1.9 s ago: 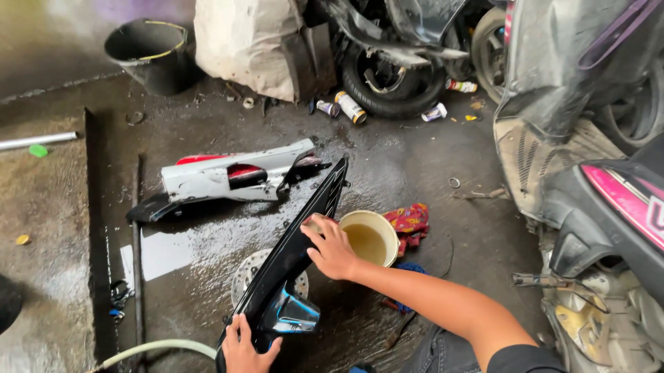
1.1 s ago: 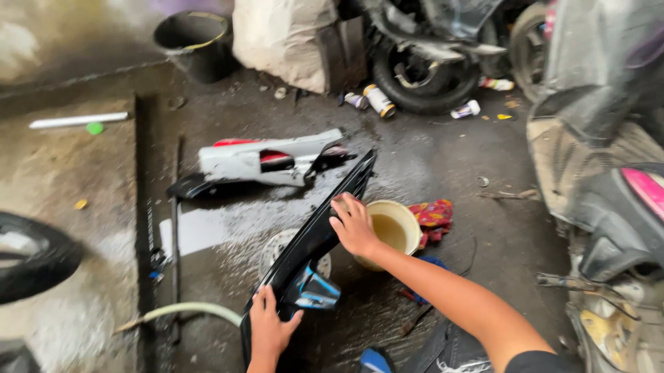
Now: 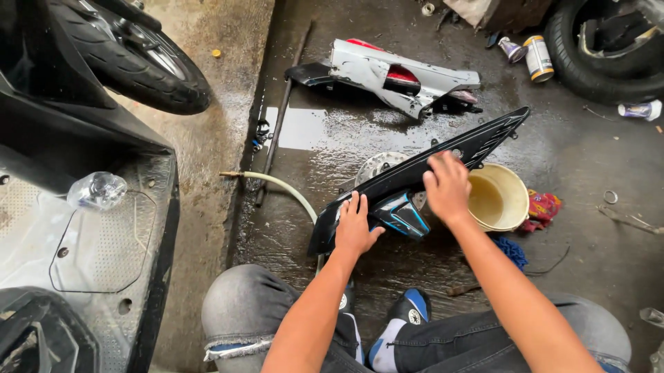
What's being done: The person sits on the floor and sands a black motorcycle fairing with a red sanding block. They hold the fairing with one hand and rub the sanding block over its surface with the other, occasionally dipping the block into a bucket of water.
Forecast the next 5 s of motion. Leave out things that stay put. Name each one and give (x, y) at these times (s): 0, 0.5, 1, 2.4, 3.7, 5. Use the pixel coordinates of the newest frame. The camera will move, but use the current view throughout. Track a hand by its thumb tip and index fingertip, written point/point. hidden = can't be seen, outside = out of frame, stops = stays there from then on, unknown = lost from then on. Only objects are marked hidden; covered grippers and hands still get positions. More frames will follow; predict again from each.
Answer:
red sanding block: (452, 155) (427, 170) (432, 163) (393, 178) (392, 173) (424, 173)
right hand: (428, 174)/(429, 160) (414, 197)/(406, 172) (424, 189)/(414, 164) (381, 206)/(372, 190) (381, 203)/(370, 184) (416, 202)/(404, 179)

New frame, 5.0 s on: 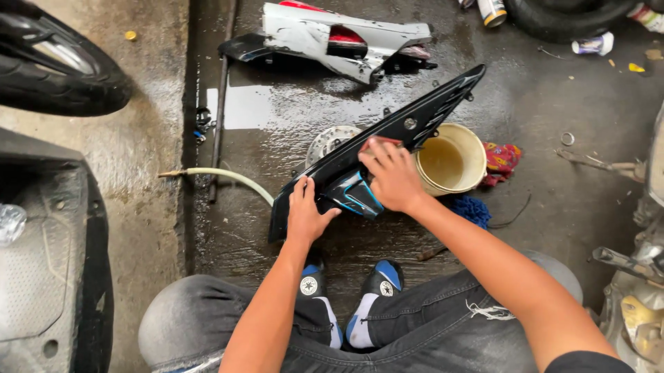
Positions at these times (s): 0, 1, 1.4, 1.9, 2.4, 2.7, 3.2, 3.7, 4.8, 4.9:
black motorcycle fairing with blue decal: (361, 151) (370, 149) (367, 151) (355, 150) (349, 154) (347, 155) (343, 159) (354, 151) stops
red sanding block: (382, 145) (427, 110) (428, 107) (362, 130) (335, 143) (340, 141) (330, 148) (305, 163) (299, 162) (288, 170)
right hand: (376, 177)/(362, 154) (409, 138)/(407, 113) (415, 138)/(405, 114) (372, 136)/(363, 134) (341, 141)/(334, 143) (354, 140)/(346, 140) (336, 143)/(335, 146) (309, 159)/(308, 161) (305, 159)/(301, 161) (293, 166)/(290, 168)

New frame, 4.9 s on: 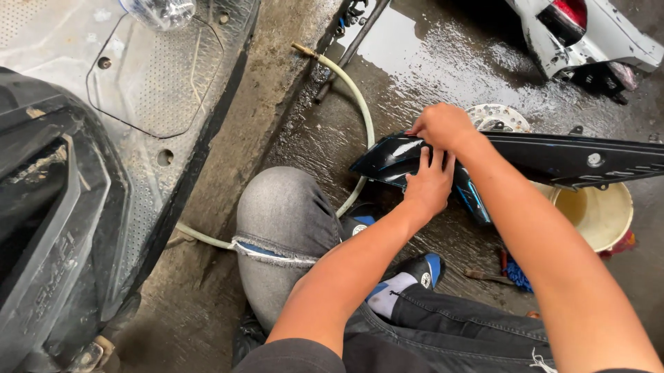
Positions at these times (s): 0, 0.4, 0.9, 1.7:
black motorcycle fairing with blue decal: (506, 156) (493, 155) (515, 158) (545, 165)
red sanding block: (412, 134) (460, 132) (625, 176) (602, 172)
left hand: (444, 192)/(450, 150) (443, 191)/(445, 150) (451, 196)/(454, 157) (595, 181)/(588, 175)
right hand: (421, 134)/(415, 133) (469, 136)/(466, 132) (625, 175)/(633, 166) (611, 207)/(602, 202)

